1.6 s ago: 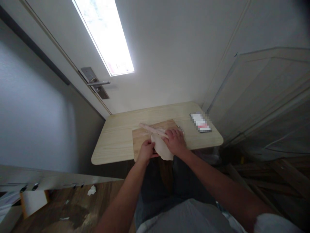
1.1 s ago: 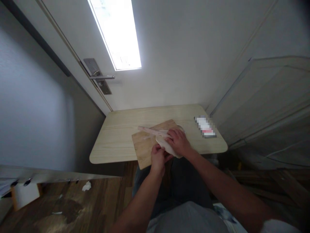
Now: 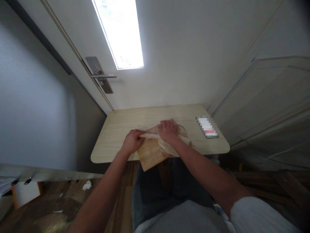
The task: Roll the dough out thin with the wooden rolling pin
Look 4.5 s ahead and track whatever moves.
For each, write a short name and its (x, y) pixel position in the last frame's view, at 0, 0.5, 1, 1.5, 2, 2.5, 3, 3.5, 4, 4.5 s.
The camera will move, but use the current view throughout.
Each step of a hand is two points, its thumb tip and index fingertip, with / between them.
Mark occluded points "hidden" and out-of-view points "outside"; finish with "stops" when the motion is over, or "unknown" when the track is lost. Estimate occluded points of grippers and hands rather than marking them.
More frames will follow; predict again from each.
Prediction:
wooden rolling pin: (163, 137) (163, 137) (163, 135) (163, 133) (161, 132) (162, 133) (164, 140) (161, 137) (155, 133) (159, 140)
flat sheet of dough: (171, 145) (171, 145) (171, 146) (170, 145) (170, 144) (170, 145) (178, 143) (172, 145) (166, 143) (165, 143)
left hand: (143, 139)/(145, 133) (150, 136)/(148, 129) (152, 134)/(145, 131) (153, 131)/(145, 131) (152, 129)/(144, 130) (152, 130)/(145, 131) (147, 141)/(146, 134) (148, 142)/(145, 137) (144, 139)/(142, 135) (145, 144)/(143, 139)
right hand: (159, 125)/(161, 124) (157, 125)/(161, 123) (157, 122)/(161, 121) (155, 122)/(160, 121) (154, 121)/(158, 121) (155, 121)/(160, 121) (154, 135)/(158, 128) (171, 132)/(169, 131) (162, 130)/(160, 128) (158, 129)/(158, 126)

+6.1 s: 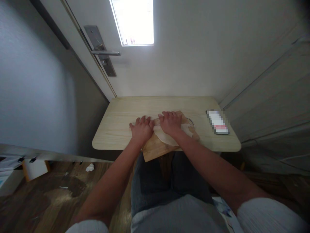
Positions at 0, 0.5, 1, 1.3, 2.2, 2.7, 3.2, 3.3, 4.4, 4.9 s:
wooden rolling pin: (160, 127) (158, 126) (158, 124) (158, 123) (158, 127) (158, 132) (158, 135) (159, 137) (168, 143) (169, 129)
left hand: (152, 123)/(152, 119) (152, 120)/(151, 117) (151, 116)/(151, 115) (151, 115)/(151, 113) (152, 120)/(151, 116) (152, 129)/(151, 122) (152, 137)/(150, 128) (152, 139)/(150, 130) (160, 148)/(161, 141) (158, 139)/(156, 133)
right hand: (160, 116)/(162, 115) (157, 113)/(164, 116) (156, 108)/(164, 112) (155, 107)/(164, 111) (157, 115)/(163, 110) (158, 123)/(163, 115) (159, 131)/(165, 122) (159, 135)/(165, 124) (180, 147)/(178, 141) (191, 136)/(190, 129)

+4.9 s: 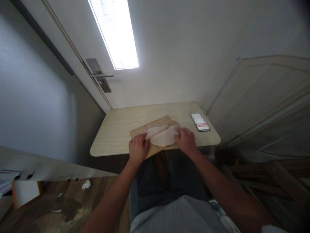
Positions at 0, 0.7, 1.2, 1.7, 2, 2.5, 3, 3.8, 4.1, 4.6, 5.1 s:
wooden rolling pin: (158, 131) (153, 129) (155, 131) (158, 133) (158, 134) (162, 136) (159, 133) (164, 127) (160, 129) (161, 130) (162, 131)
flat sheet of dough: (162, 135) (155, 139) (156, 139) (159, 140) (158, 139) (159, 139) (158, 140) (162, 136) (163, 136) stops
left hand: (148, 140)/(147, 136) (145, 137)/(144, 133) (147, 139)/(146, 135) (149, 140)/(148, 135) (149, 141)/(148, 136) (153, 140)/(153, 135) (153, 134)/(155, 129) (162, 151)/(160, 144) (165, 150)/(162, 142) (159, 133)/(159, 129) (158, 128)/(157, 122)
right hand: (177, 135)/(176, 130) (166, 130)/(160, 125) (168, 138)/(169, 134) (171, 140)/(170, 133) (171, 136)/(170, 132) (176, 126)/(173, 124) (162, 134)/(166, 134) (169, 134)/(171, 133) (167, 133)/(168, 130) (168, 125)/(169, 124) (166, 124)/(168, 122)

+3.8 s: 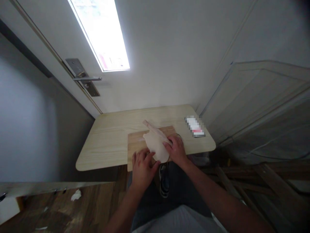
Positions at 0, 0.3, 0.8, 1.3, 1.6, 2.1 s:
left hand: (157, 162)/(155, 154) (161, 161)/(158, 152) (154, 141)/(154, 137) (153, 136)/(152, 130) (153, 132)/(152, 126) (154, 128)/(153, 124)
right hand: (164, 143)/(167, 141) (162, 142)/(164, 137) (163, 133)/(164, 131) (161, 132)/(163, 128) (161, 128)/(164, 126) (161, 123)/(166, 126)

